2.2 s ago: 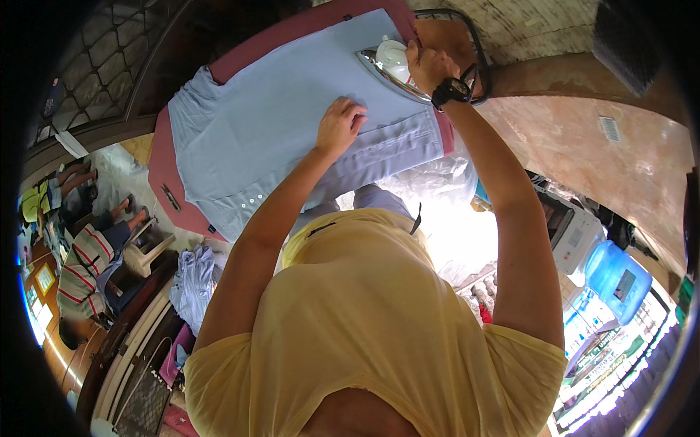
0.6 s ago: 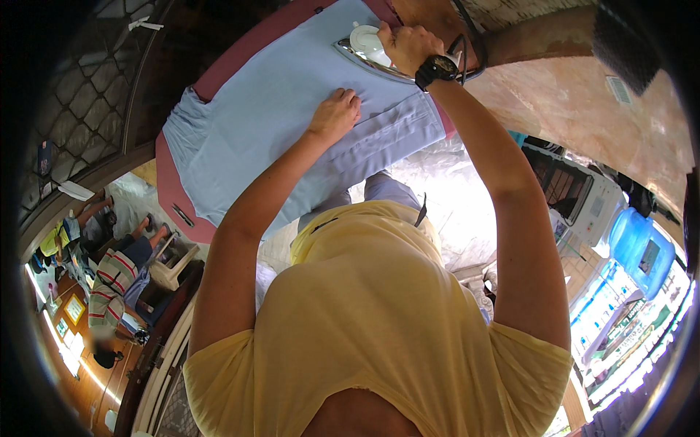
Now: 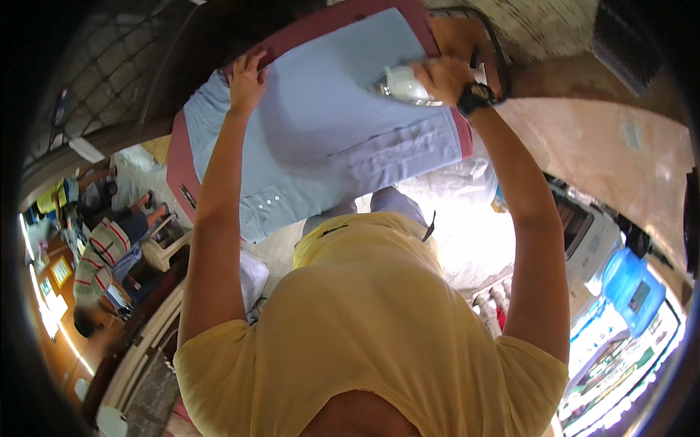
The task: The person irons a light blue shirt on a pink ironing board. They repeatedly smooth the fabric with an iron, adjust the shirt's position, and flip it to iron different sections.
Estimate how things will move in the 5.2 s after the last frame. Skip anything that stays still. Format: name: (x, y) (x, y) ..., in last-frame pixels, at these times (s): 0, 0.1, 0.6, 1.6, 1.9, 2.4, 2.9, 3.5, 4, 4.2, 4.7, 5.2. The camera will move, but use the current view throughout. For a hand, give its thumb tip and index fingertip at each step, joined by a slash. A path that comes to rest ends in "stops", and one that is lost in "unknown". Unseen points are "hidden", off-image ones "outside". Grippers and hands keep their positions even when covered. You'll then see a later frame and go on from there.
white clothes iron: (416, 84) (392, 84) (279, 66) (380, 32) (308, 66) (221, 156) (215, 181) (322, 117) (307, 121) (411, 82) (328, 125) (447, 110)
light blue shirt: (323, 126) (318, 128) (311, 134) (320, 125) (306, 137) (300, 141) (294, 149) (278, 146) (300, 144) (307, 129) (310, 115) (325, 114)
left hand: (259, 66)/(257, 47) (239, 82)/(242, 68) (234, 82)/(228, 80) (233, 82)/(226, 81) (225, 90)/(226, 81) (210, 184)/(202, 180) (214, 187)/(207, 192) (211, 191)/(204, 189) (234, 148)/(221, 137) (242, 144)/(227, 132) (238, 146)/(224, 133) (250, 139)/(238, 122)
right hand: (411, 63)/(425, 70) (384, 73)/(400, 72) (270, 44)/(295, 52) (376, 7)/(394, 16) (291, 58)/(321, 53) (221, 164)/(231, 132) (217, 193)/(224, 161) (311, 139)/(321, 109) (301, 115)/(319, 115) (408, 75)/(416, 79) (314, 129)/(324, 129) (433, 107)/(454, 96)

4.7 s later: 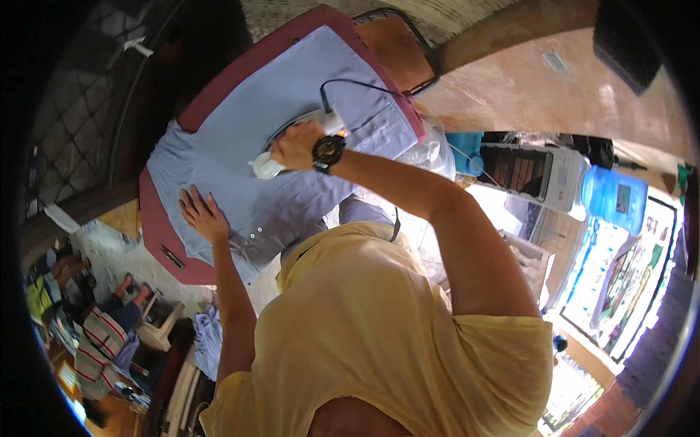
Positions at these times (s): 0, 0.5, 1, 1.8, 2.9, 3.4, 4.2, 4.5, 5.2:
white clothes iron: (291, 146) (394, 101) (370, 83) (346, 68) (406, 49) (402, 53) (410, 56) stops
light blue shirt: (268, 147) (282, 143) (291, 132) (275, 146) (268, 160) (268, 160) (276, 166) (262, 186) (236, 275)
left hand: (209, 195)/(192, 186) (219, 184)/(203, 171) (267, 142)/(261, 123) (261, 146)/(255, 128) (288, 198)/(284, 190) (291, 200)/(285, 192) (332, 220)/(328, 214) (335, 208)/(331, 197) (287, 271)/(285, 260)
right hand: (278, 155)/(287, 153) (380, 100)/(394, 88) (339, 77)/(362, 74) (313, 73)/(330, 63) (389, 30)/(418, 35) (391, 31)/(416, 20) (309, 54)/(304, 51) (239, 152)/(200, 141) (201, 390)/(150, 408)

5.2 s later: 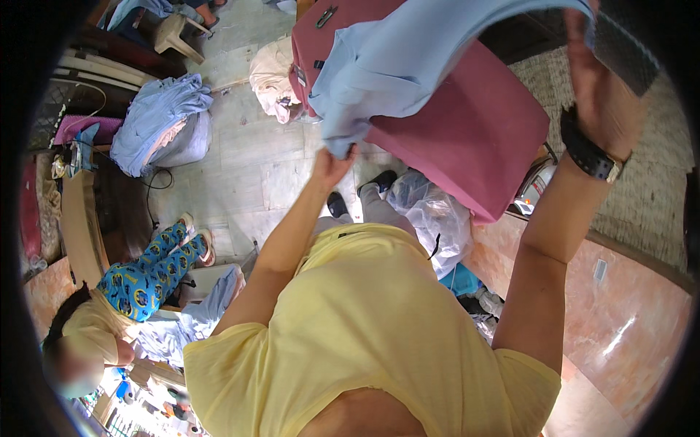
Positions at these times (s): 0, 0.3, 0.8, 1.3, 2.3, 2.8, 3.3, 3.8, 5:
light blue shirt: (394, 66) (456, 99) (482, 90) (607, 89) (410, 140) (426, 107) (422, 113) (420, 101) (438, 100)
left hand: (332, 138)/(345, 133) (232, 95)/(244, 82) unknown

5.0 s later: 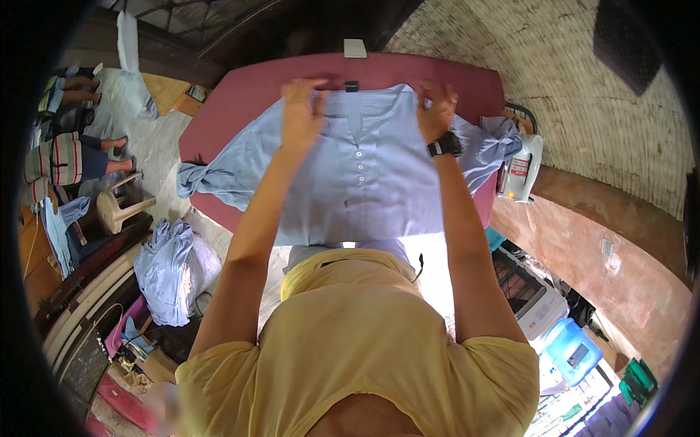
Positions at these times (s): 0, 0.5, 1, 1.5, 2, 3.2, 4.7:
white clothes iron: (520, 167) (520, 167) (520, 167) (520, 167) (527, 170) (415, 99) (411, 134)
light blue shirt: (359, 175) (367, 174) (374, 173) (370, 173) (366, 168) (358, 172) (354, 171)
left hand: (326, 95)/(324, 83) (399, 91)/(402, 86) (398, 90)/(402, 80) (403, 108)/(407, 93) (397, 87)/(397, 78) (366, 115)/(360, 108) (337, 108)/(334, 102)
right hand: (417, 89)/(423, 85) (436, 109)/(443, 109) (439, 107)/(440, 101) (449, 104)/(451, 93) (534, 151)/(539, 158) (396, 84)/(424, 88) (391, 129)/(413, 117)

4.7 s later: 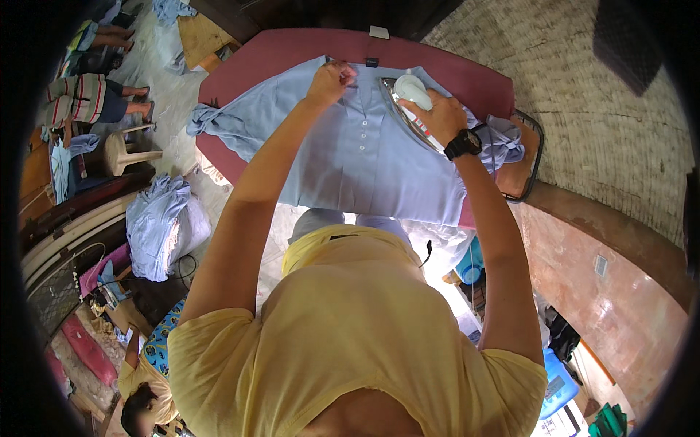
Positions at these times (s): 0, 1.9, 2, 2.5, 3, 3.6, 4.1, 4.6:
white clothes iron: (418, 111) (348, 82) (336, 80) (316, 77) (395, 92) (431, 84) (429, 80) (420, 73)
navy and white hang tag: (378, 33) (378, 33) (378, 33) (378, 33) (378, 33) (388, 18) (365, 119) (363, 121)
left hand: (355, 85)/(353, 79) (289, 77)/(279, 79) (282, 80)/(274, 82) (281, 84)/(273, 83) (296, 46)/(288, 42) (386, 25)/(377, 14) (367, 92)/(376, 77) (323, 67)/(311, 62)
right hand: (401, 106)/(423, 103) (332, 84)/(361, 76) (321, 81)/(351, 72) (301, 81)/(330, 68) (380, 94)/(404, 84) (418, 69)/(444, 82) (414, 62)/(440, 73) (405, 82)/(421, 65)

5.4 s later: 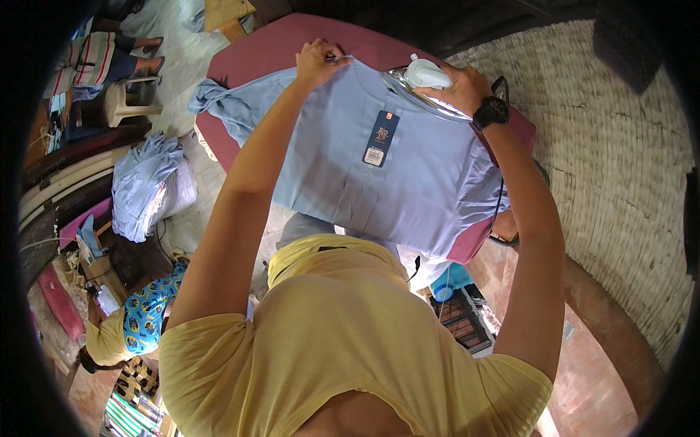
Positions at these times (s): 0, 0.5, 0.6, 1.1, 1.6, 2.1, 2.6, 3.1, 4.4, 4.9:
white clothes iron: (434, 88) (418, 77) (415, 74) (454, 77) (443, 96) (408, 72) (406, 66) (410, 71) (319, 83) (308, 116)
left hand: (349, 62)/(340, 58) (349, 62)/(343, 56) (350, 63)/(344, 57) (346, 61)/(341, 56) (347, 59)/(339, 54) (349, 60)/(343, 54) (342, 60)/(344, 53) (346, 57)/(339, 50) (300, 56)/(304, 57) (321, 49)/(317, 48)
right hand: (420, 93)/(433, 69) (404, 83)/(420, 58) (400, 79)/(417, 55) (439, 72)/(456, 62) (430, 96)/(449, 84) (395, 77)/(416, 55) (394, 70)/(415, 54) (388, 48)/(418, 51) (314, 52)/(331, 68) (304, 87)/(303, 105)

